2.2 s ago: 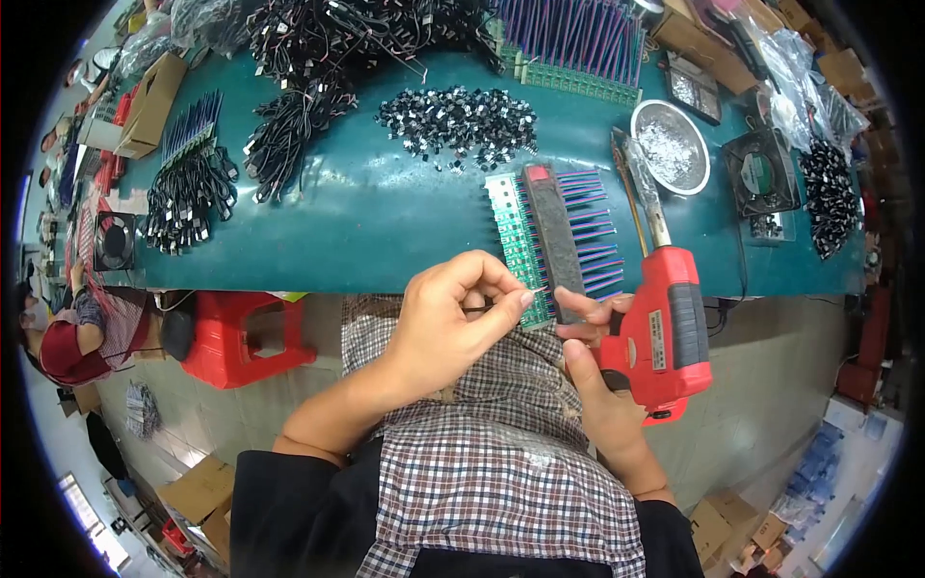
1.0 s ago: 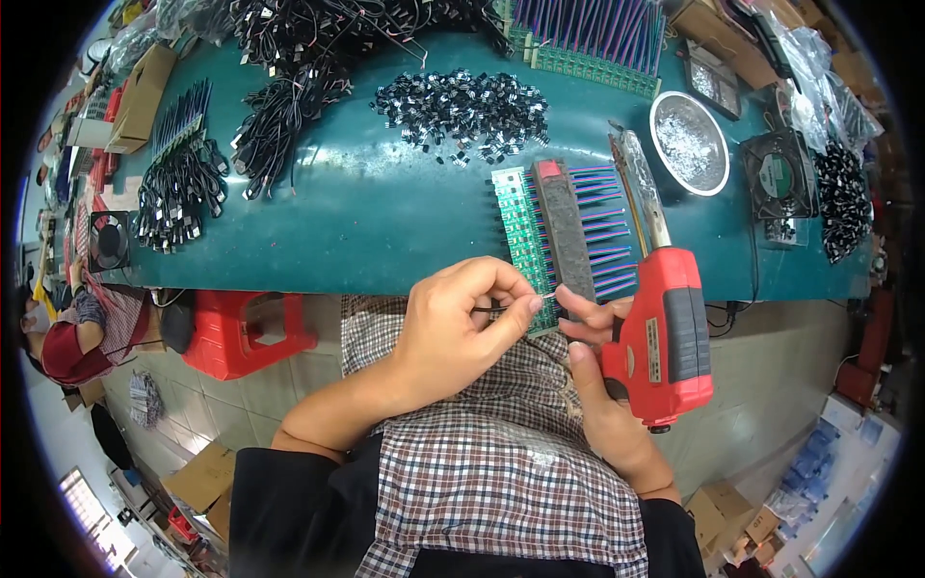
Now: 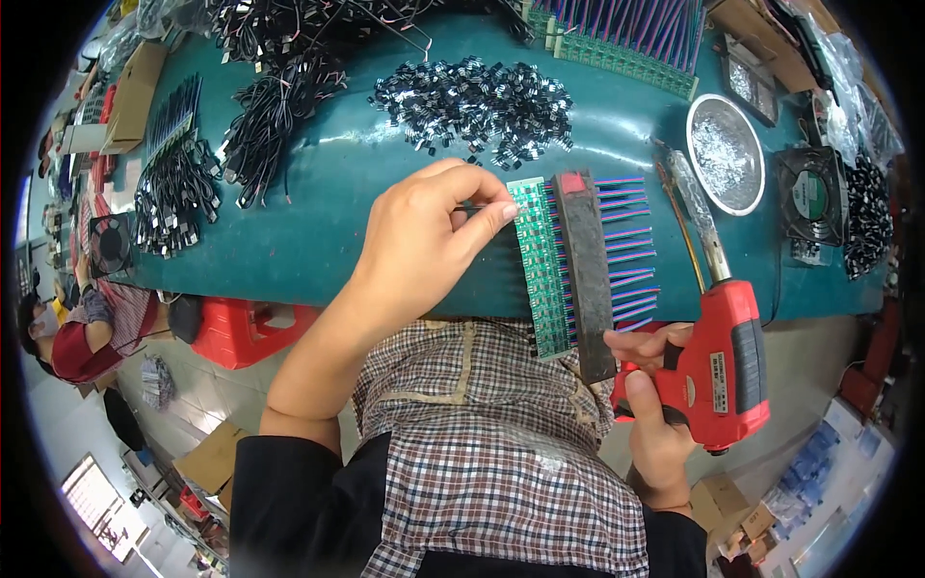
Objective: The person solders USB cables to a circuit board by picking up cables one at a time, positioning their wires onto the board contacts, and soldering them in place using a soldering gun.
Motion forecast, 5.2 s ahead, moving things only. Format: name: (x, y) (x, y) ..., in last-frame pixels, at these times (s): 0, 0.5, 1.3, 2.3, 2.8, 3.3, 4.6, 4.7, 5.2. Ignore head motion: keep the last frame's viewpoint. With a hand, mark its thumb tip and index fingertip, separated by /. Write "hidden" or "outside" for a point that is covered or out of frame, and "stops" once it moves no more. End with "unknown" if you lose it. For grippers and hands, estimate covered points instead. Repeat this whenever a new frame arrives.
red soldering gun: (726, 327) (715, 318) (669, 322) (678, 329) (674, 334) (673, 334) (705, 327) (705, 326) (715, 335)
black USB cable: (468, 208) (467, 189) (364, 168) (371, 155) (376, 157) (374, 176) (417, 254) stops
left hand: (504, 211)/(495, 205) (505, 192)/(502, 183) (508, 189)/(505, 178) (513, 189)/(507, 177) (511, 199)/(509, 185) (508, 199)/(507, 188) (325, 177)/(331, 160) (272, 200)/(286, 173) (147, 157)/(158, 135)
right hand: (627, 380)/(665, 326) (635, 376)/(662, 322) (626, 368)/(633, 355) (630, 381)/(638, 352) (626, 385)/(631, 373) (621, 384)/(629, 376) (658, 373)/(660, 357) (657, 375)/(660, 356) (662, 381)/(666, 361)

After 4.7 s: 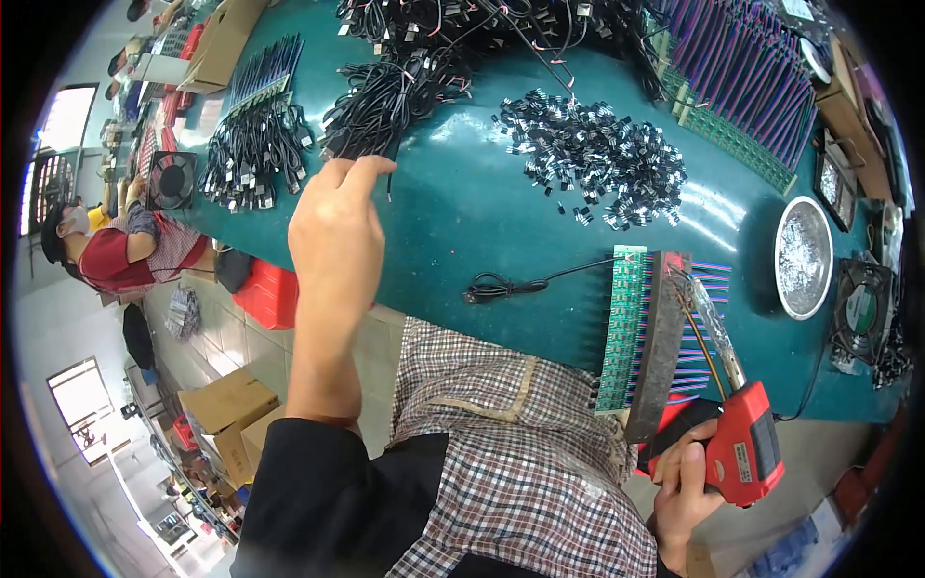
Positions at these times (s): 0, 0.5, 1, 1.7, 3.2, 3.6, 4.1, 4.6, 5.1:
red soldering gun: (741, 412) (748, 423) (749, 406) (764, 325) (805, 308) (759, 310) (751, 326) (725, 409) (707, 400)
black USB cable: hidden (291, 113) (586, 270) (587, 294) (611, 333) (600, 315) (596, 274) hidden hidden
left hand: (372, 191)/(393, 167) (253, 122)/(269, 99) (606, 283)/(607, 274) (619, 297)/(611, 303) (644, 326)/(632, 324) (636, 308)/(619, 307) (619, 269)/(603, 268) (613, 255)/(591, 245) (609, 252)/(587, 245)
right hand: (690, 445)/(696, 428) (693, 452)/(700, 435) (695, 436)/(701, 421) (678, 368)/(715, 335) (698, 338)/(754, 297) (670, 357)/(711, 316) (665, 376)/(701, 340) (667, 447)/(688, 417) (663, 432)/(674, 415)

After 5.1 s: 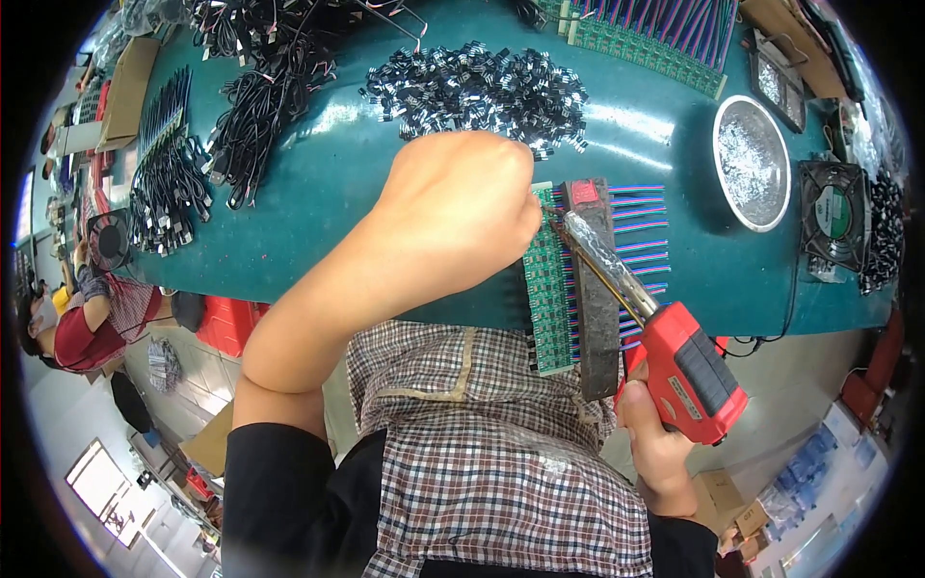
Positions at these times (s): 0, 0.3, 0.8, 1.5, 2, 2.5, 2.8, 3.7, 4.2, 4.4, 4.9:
red soldering gun: (673, 340) (670, 338) (685, 349) (676, 349) (674, 348) (697, 350) (718, 351) (759, 327) (672, 286) (666, 285) (742, 246)
black USB cable: hidden hidden hidden (364, 249) (367, 250) (372, 250) (411, 244) stops
black USB cable: hidden hidden hidden hidden hidden hidden hidden (290, 46) (524, 312) (532, 330) (548, 352)
left hand: (515, 199)/(490, 198) (516, 198)/(492, 197) (518, 198)/(493, 197) (521, 213)/(504, 211) (520, 219)/(505, 218) (526, 214)/(514, 216) (446, 126)/(450, 115) (279, 89)/(274, 83) (557, 310)/(547, 301) (556, 323)/(550, 316) (587, 364)/(593, 348)
right hand: (630, 383)/(638, 362) (627, 384)/(635, 369) (635, 397)/(645, 370) (626, 400)/(643, 357) (625, 398)/(636, 367) (646, 395)/(648, 389) (660, 395)/(662, 386) (679, 366)/(694, 351) (590, 320)/(646, 288) (601, 316)/(632, 293) (633, 350)/(683, 261)

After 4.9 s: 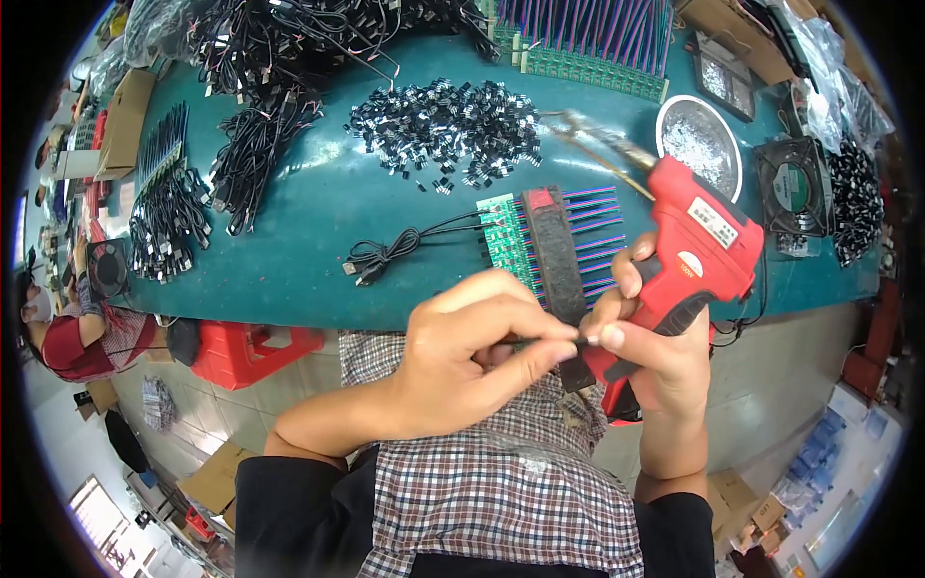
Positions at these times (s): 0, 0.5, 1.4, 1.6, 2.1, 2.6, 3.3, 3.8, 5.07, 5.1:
red soldering gun: (689, 224) (678, 243) (661, 346) (647, 351) (640, 348) (664, 350) (656, 356) (644, 354) (686, 345) (686, 345)
black USB cable: (520, 342) (486, 300) (477, 258) (483, 252) hidden hidden (470, 244) hidden (364, 273) (364, 273)
left hand: (559, 351)/(561, 334) (525, 292)/(517, 284) (488, 244)/(476, 253) (490, 245)/(478, 250) (490, 243)/(478, 251) (488, 243)/(479, 253) (484, 240)/(484, 236) (485, 242)/(483, 240) (253, 198)/(239, 201) (250, 197)/(236, 202)
right hand: (599, 333)/(638, 248) (584, 325)/(604, 272) (600, 404)/(614, 366) (591, 409)/(602, 378) (597, 397)/(603, 397) (612, 397)/(620, 392) (607, 403)/(608, 395) (600, 404)/(601, 404) (637, 394)/(636, 378) (636, 394)/(635, 379)

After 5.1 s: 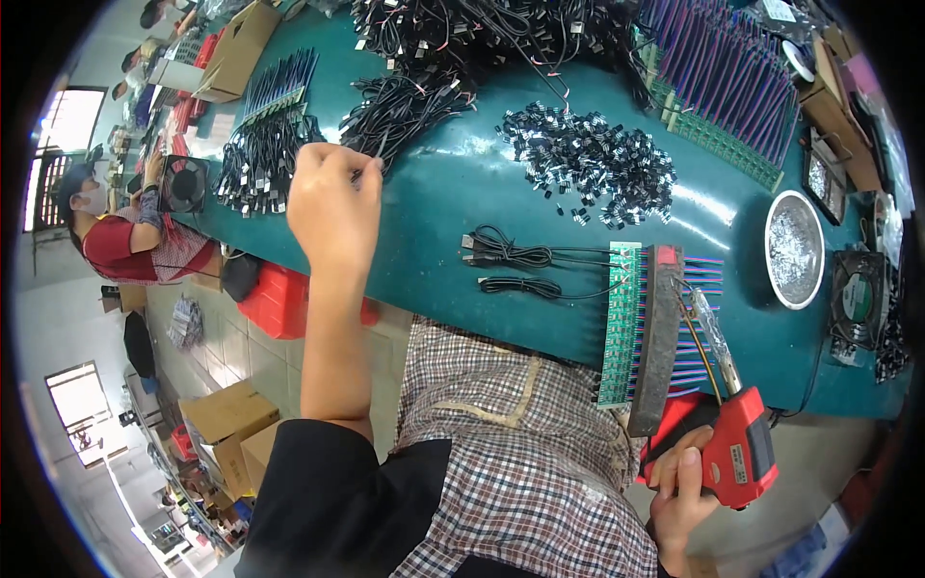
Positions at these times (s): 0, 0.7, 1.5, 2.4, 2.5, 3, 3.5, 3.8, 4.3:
red soldering gun: (739, 418) (747, 404) (733, 409) (698, 416) (697, 415) (704, 425) (698, 428) (694, 426) (714, 433)
black USB cable: (379, 150) (587, 290) (591, 292) hidden hidden hidden hidden hidden (491, 284)
left hand: (376, 163)/(361, 163) (600, 300)/(604, 293) (606, 294)/(602, 288) (609, 288)/(604, 283) (609, 288)/(604, 283) (605, 288)/(603, 283) (606, 292)/(606, 282) (604, 292)/(603, 287) (600, 292)/(602, 290)
right hand: (686, 451)/(687, 437) (689, 436)/(690, 434) (676, 445)/(685, 418) (652, 448)/(650, 464) (650, 449)/(649, 464) (654, 459)/(653, 457) (648, 462)/(649, 453) (645, 462)/(644, 466) (655, 467)/(660, 462)

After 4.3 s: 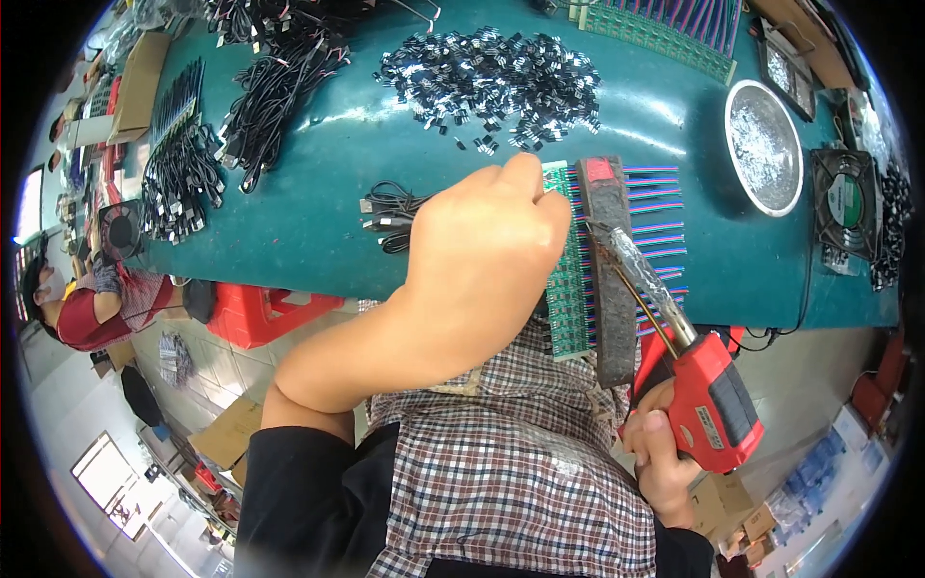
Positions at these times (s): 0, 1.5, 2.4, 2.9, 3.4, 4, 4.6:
red soldering gun: (704, 368) (719, 362) (741, 360) (708, 276) (687, 283) (686, 373) (676, 365)
black USB cable: (399, 249) (437, 244) stops
black USB cable: hidden (325, 167) (396, 248) (562, 326) (581, 327) (399, 281) (400, 273)
left hand: (535, 228)/(535, 225) (287, 117)/(285, 103) (411, 260)/(407, 249) (571, 332)/(579, 319) (553, 317)/(563, 313) (540, 245)/(540, 238) (545, 239)/(546, 235)
right hand: (641, 415)/(647, 407) (662, 405)/(663, 406) (672, 399)/(678, 390) (612, 345)/(626, 306) (611, 345)/(637, 308) (633, 417)/(641, 392) (628, 407)/(628, 407)

